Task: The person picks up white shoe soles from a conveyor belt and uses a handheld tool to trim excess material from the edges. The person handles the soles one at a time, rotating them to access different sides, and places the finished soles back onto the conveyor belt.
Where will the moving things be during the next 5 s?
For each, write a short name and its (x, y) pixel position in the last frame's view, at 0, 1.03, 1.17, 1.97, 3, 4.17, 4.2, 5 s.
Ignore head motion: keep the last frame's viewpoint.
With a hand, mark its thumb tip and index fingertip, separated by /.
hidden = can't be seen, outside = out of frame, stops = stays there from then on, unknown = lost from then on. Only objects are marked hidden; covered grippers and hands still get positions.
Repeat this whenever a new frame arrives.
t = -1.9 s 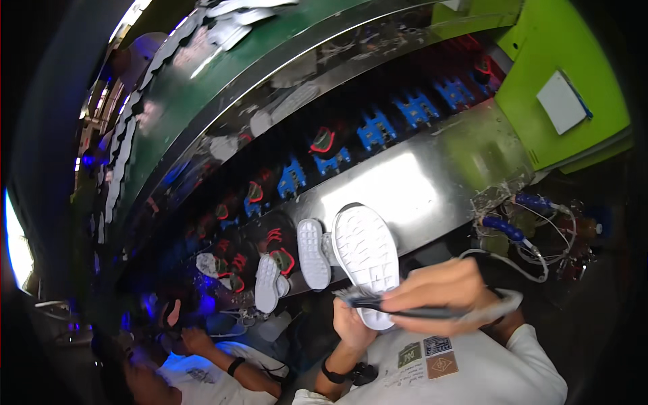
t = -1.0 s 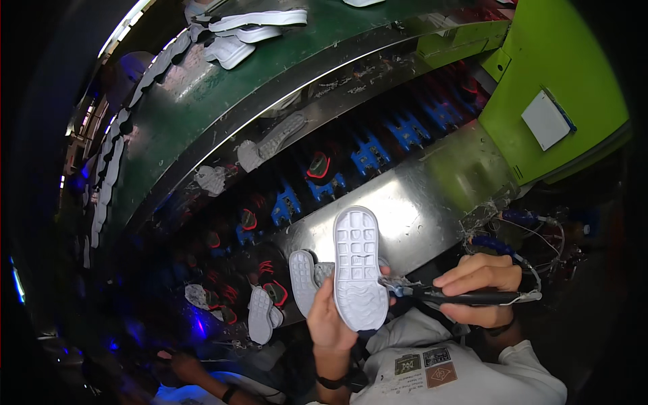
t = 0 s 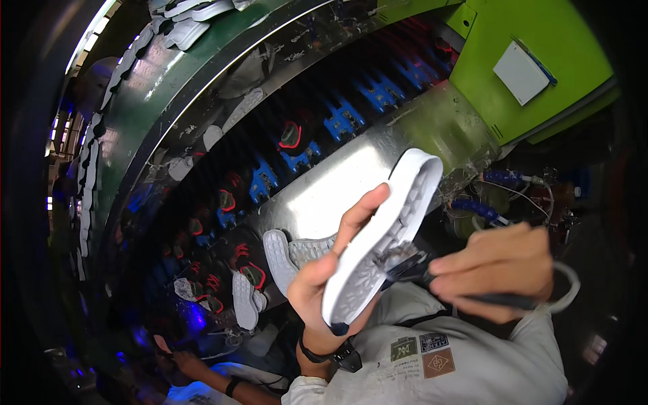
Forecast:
black handheld brush tool with hose: (461, 287) (520, 232) (522, 233) (350, 342) (312, 327) (397, 396) (432, 394) (439, 269)
white shoe sole: (385, 241) outside stops
white shoe sole: hidden outside (345, 63) (297, 261) (295, 260) (283, 29) outside outside
left hand: (320, 262)/(377, 188) outside (388, 125)/(348, 93) (278, 301)/(330, 263) (272, 298)/(302, 259) (178, 30)/outside outside outside
right hand: (436, 312)/(427, 306) (510, 253)/(508, 230) (510, 251)/(509, 225) (348, 345)/(331, 335) (314, 320)/(295, 305) (377, 393)/(357, 382) (396, 392)/(383, 382) (427, 290)/(418, 266)

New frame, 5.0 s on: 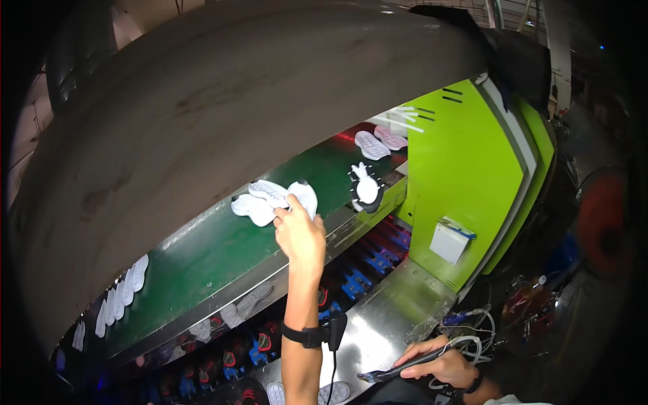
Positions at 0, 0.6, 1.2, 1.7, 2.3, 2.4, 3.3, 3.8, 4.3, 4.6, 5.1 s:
black handheld brush tool with hose: (410, 363) (432, 349) (435, 351) (385, 384) (351, 403) outside outside outside outside outside (425, 376)
white shoe sole: (366, 187) (376, 170) (367, 156) stops
white shoe sole: (302, 199) (341, 184) (309, 176) (336, 400) (309, 386) (328, 379) outside (319, 396) (317, 393) (205, 251) (206, 248)
white shoe sole: (269, 192) (269, 192) (269, 192) (269, 192) (269, 192) (269, 192) (269, 192) (269, 192) (269, 192) (269, 192) (333, 187)
left hand: (314, 218)/(292, 203) (390, 179)/(370, 174) (325, 208)/(291, 186) outside/(352, 398) (295, 400)/(326, 385) (306, 393)/(337, 381) outside (270, 402)/(296, 376) outside/(281, 379) (180, 278)/(181, 266) (346, 206)/(307, 198)
right hand: (404, 375)/(398, 365) (426, 358)/(421, 355) (431, 359)/(426, 351) (377, 386)/(373, 372) outside outside outside outside outside outside (420, 388)/(416, 375)

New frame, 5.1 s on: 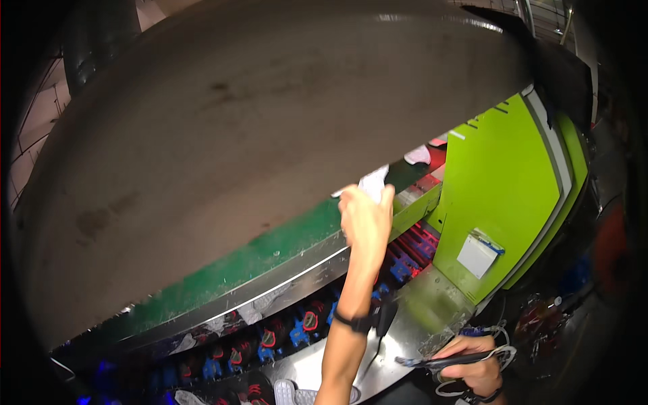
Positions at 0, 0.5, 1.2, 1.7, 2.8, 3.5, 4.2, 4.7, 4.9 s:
black handheld brush tool with hose: (451, 360) (379, 390) outside outside outside (417, 393) outside outside outside
white shoe sole: (373, 185) outside (356, 388) (295, 396) (331, 395) (374, 167) stops
white shoe sole: (339, 192) hidden hidden hidden hidden (333, 185) outside outside (311, 401)
left hand: (387, 203)/(351, 193) outside (320, 395)/(353, 385) (271, 403)/(299, 390) outside/(330, 378) (357, 192)/(331, 174) outside outside outside
right hand: (445, 372)/(442, 360) (364, 394)/(361, 382) outside outside/(343, 403) outside (414, 403)/(408, 394) outside/(335, 404) outside outside

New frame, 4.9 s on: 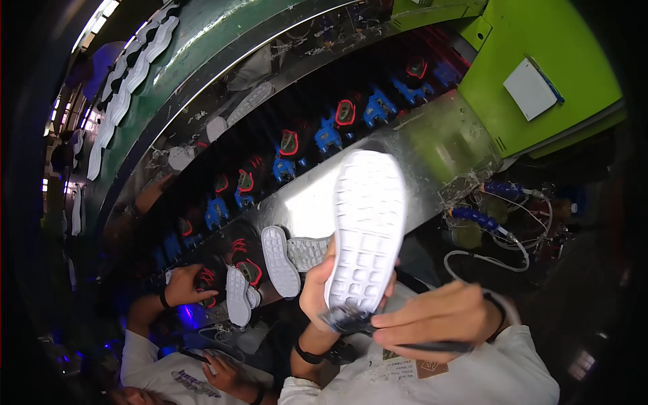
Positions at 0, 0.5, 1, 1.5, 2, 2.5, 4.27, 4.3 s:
black handheld brush tool with hose: (400, 333) (421, 279) (356, 287) (426, 320) (344, 383) (382, 166) (436, 264) (426, 269)
white shoe sole: (364, 235) (316, 267) (313, 271) (341, 269) (339, 276) (289, 221) hidden hidden
white shoe sole: hidden (162, 35) (162, 35) (162, 35) (162, 35) (162, 35) (334, 272) (335, 283)
left hand: (318, 262)/(379, 242) (273, 273)/(312, 246) (275, 292)/(303, 255) (271, 279)/(336, 215) (244, 311)/(283, 261) (226, 237)/(277, 162) (347, 288)/(338, 264) (350, 295)/(349, 276)
right hand: (397, 340)/(387, 328) (409, 299)/(406, 274) (333, 311)/(320, 292) (388, 352)/(378, 346) (329, 390)/(312, 374) (364, 208)/(359, 174) (429, 289)/(430, 268) (419, 290)/(421, 268)

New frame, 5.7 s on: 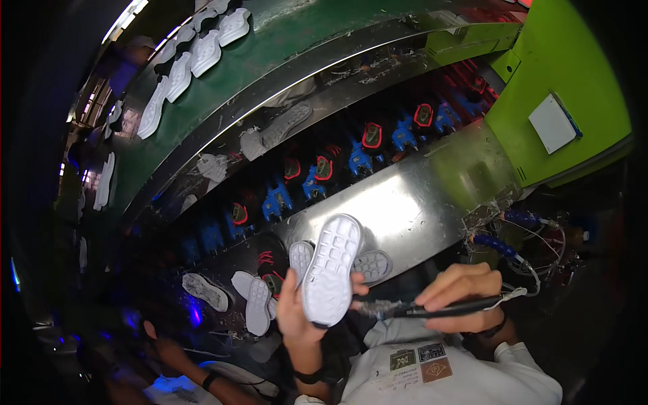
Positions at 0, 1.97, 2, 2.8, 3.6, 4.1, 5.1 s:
black handheld brush tool with hose: (440, 309) (444, 282) (442, 281) (456, 259) (504, 248) (419, 272) (429, 347)
white shoe sole: (331, 269) outside stops
white shoe sole: (234, 26) (234, 26) (234, 26) (234, 26) (366, 116) (359, 289) (349, 272)
left hand: (297, 273)/(337, 255) (273, 47)/(239, 43) (277, 53)/(248, 45) (311, 103)/(303, 108) (396, 173)/(353, 128) (353, 312)/(362, 284) (316, 310)/(338, 290)
right hand: (425, 325)/(426, 311) (431, 294)/(427, 287) (439, 290)/(434, 283) (456, 270)/(448, 254) (496, 260)/(497, 240) (405, 280)/(401, 259) (423, 361)/(416, 354)

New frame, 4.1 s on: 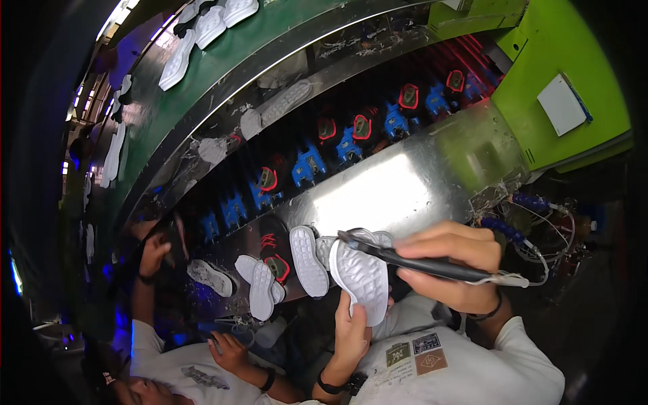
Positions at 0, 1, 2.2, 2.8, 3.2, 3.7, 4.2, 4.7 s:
black handheld brush tool with hose: (420, 263) (431, 345) (423, 336) (396, 375) (452, 269) (468, 290) (318, 354) (373, 383)
white shoe sole: (359, 278) (341, 265) (337, 301) (278, 264) outside outside hidden hidden
white shoe sole: (240, 10) (240, 10) (240, 10) (240, 10) outside (280, 217) (325, 306) (332, 269)
left hand: (353, 303)/(364, 272) (311, 304)/(336, 281) (291, 284)/(340, 231) (262, 246)/(327, 156) outside (308, 220)/(295, 202) (292, 333)/(326, 309) (288, 307)/(348, 277)
right hand: (405, 272)/(400, 249) (424, 359)/(416, 353) (409, 358)/(396, 347) (389, 383)/(368, 370) (441, 287)/(437, 265) (455, 309)/(457, 281) (314, 356)/(299, 343) (370, 383)/(362, 379)

